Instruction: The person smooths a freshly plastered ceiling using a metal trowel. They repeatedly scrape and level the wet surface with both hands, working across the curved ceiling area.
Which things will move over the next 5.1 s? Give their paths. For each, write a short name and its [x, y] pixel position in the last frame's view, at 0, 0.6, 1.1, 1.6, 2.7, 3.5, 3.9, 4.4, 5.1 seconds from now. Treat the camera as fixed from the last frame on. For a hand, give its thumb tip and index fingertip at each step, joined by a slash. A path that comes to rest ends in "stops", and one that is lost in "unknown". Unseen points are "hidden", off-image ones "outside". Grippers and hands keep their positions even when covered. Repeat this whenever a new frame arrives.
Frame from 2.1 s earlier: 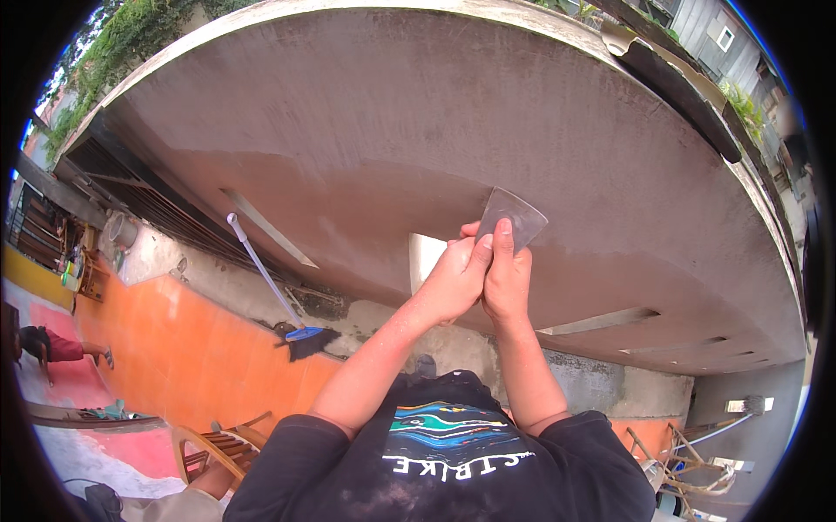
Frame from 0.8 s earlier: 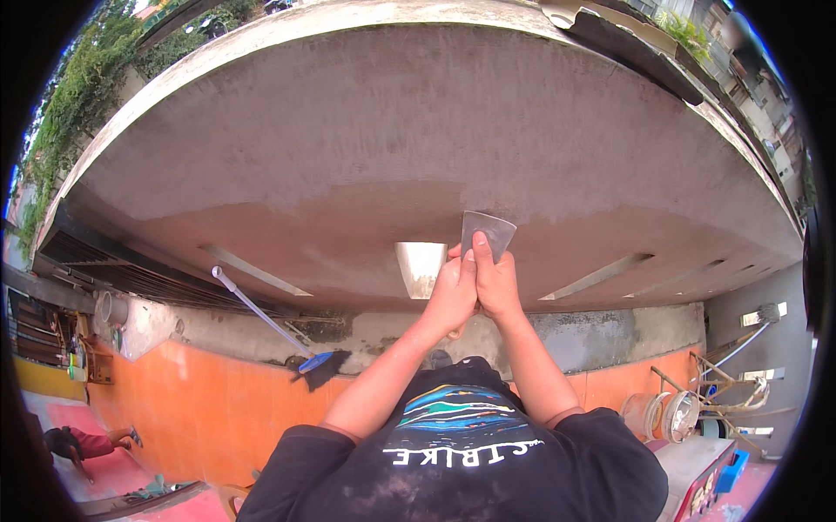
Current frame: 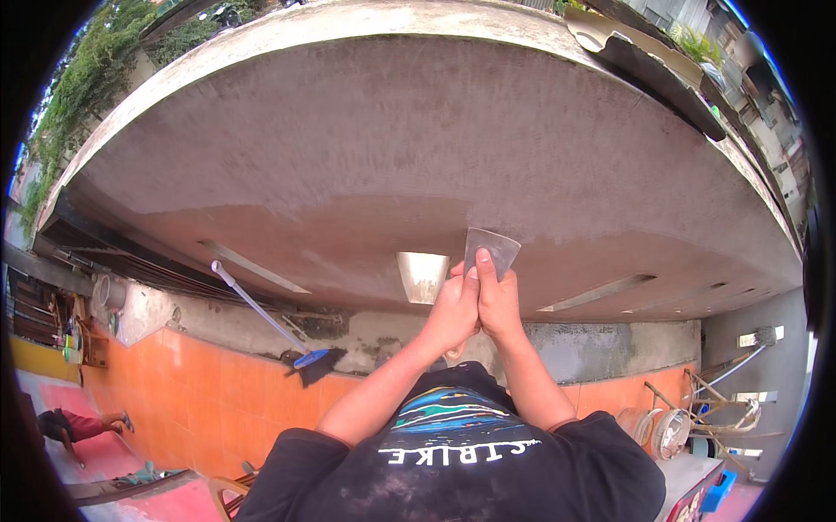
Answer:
metal scraper with wooden handle: [489, 258] [485, 251] [485, 250] [484, 253] [488, 245] [486, 245] [494, 236] [494, 241] [495, 313]
left hand: [475, 259]/[490, 290] [467, 258]/[485, 292] [470, 251]/[484, 284] [467, 259]/[480, 293] [473, 251]/[487, 289] [471, 247]/[486, 281] [475, 249]/[490, 283] [477, 246]/[489, 285] [494, 319]/[501, 330]
right hand: [488, 241]/[461, 264] [478, 240]/[453, 267] [486, 232]/[455, 257] [483, 240]/[452, 263] [487, 230]/[456, 258] [488, 227]/[455, 253] [491, 230]/[458, 254] [491, 225]/[459, 253] [472, 362]/[460, 361]

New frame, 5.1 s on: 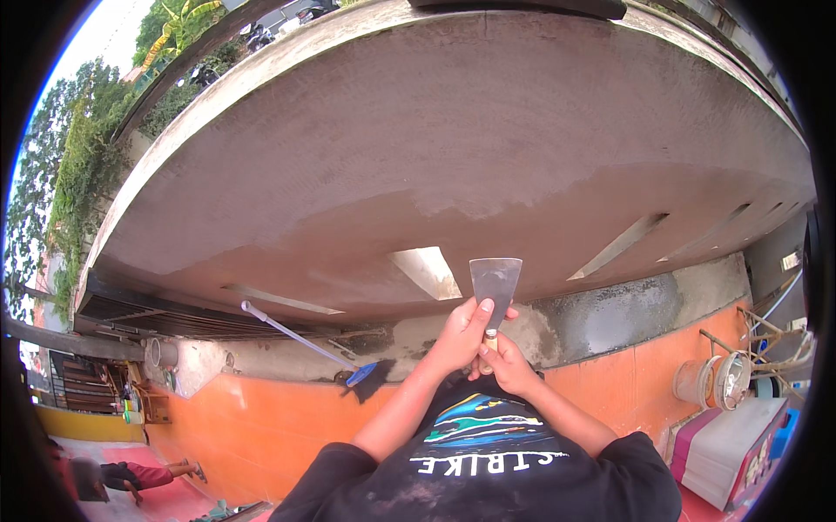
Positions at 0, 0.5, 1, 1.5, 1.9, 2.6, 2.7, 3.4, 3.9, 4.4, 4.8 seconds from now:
metal scraper with wooden handle: [494, 292] [478, 254] [477, 252] [487, 257] [479, 250] [488, 250] [485, 252] [472, 237] [482, 248] [469, 223] [482, 249]
left hand: [488, 298]/[504, 308] [466, 251]/[494, 265] [467, 247]/[499, 263] [480, 255]/[507, 271] [471, 253]/[496, 268] [487, 262]/[511, 266] [486, 266]/[507, 269] [471, 244]/[498, 257] [481, 257]/[504, 269] [464, 231]/[496, 245] [479, 254]/[503, 266]
right hand: [481, 346]/[471, 347] [480, 300]/[469, 306] [478, 297]/[469, 305] [511, 305]/[502, 297] [482, 304]/[491, 307] [496, 307]/[503, 306] [493, 310]/[500, 309] [470, 292]/[483, 297] [486, 305]/[497, 310] [468, 284]/[483, 289] [482, 303]/[492, 308]

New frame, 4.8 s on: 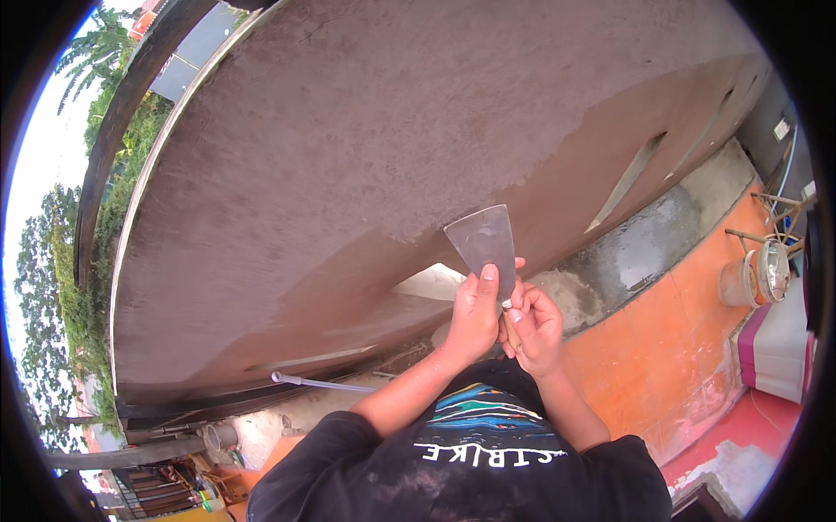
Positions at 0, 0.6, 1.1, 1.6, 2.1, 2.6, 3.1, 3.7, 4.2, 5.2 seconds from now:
metal scraper with wooden handle: [487, 251] [451, 231] [492, 249] [464, 238] [489, 246] [455, 235] [489, 256] [494, 241] [472, 246] [479, 256]
left hand: [486, 261]/[517, 261] [457, 248]/[499, 249] [488, 260]/[522, 265] [459, 252]/[504, 245] [487, 259]/[522, 260] [450, 250]/[498, 250] [484, 268]/[519, 273] [484, 256]/[524, 267] [464, 254]/[506, 262] [477, 259]/[509, 272]
right hand: [508, 310]/[522, 311] [488, 296]/[507, 298] [512, 309]/[525, 312] [494, 299]/[513, 303] [516, 308]/[529, 311] [488, 304]/[510, 304] [511, 320]/[525, 321] [506, 311]/[523, 313] [481, 310]/[501, 314] [492, 314]/[503, 318]

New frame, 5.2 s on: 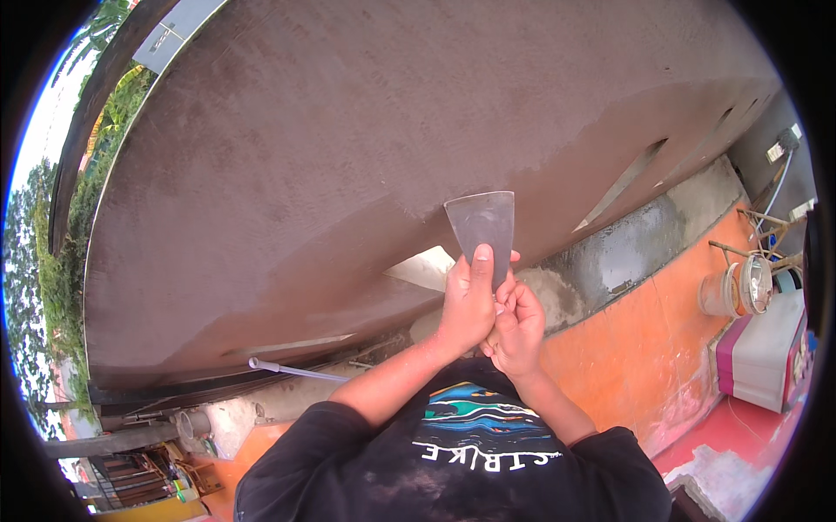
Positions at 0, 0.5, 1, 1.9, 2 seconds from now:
metal scraper with wooden handle: [485, 239] [503, 234] [482, 228] [495, 186] [500, 199]
left hand: [486, 240]/[514, 257] [499, 240]/[531, 251] [474, 228]/[512, 241] [482, 211]/[522, 224] [487, 217]/[527, 232]
right hand: [494, 300]/[505, 304] [515, 302]/[527, 305] [495, 283]/[506, 289] [504, 280]/[522, 282] [508, 287]/[524, 288]

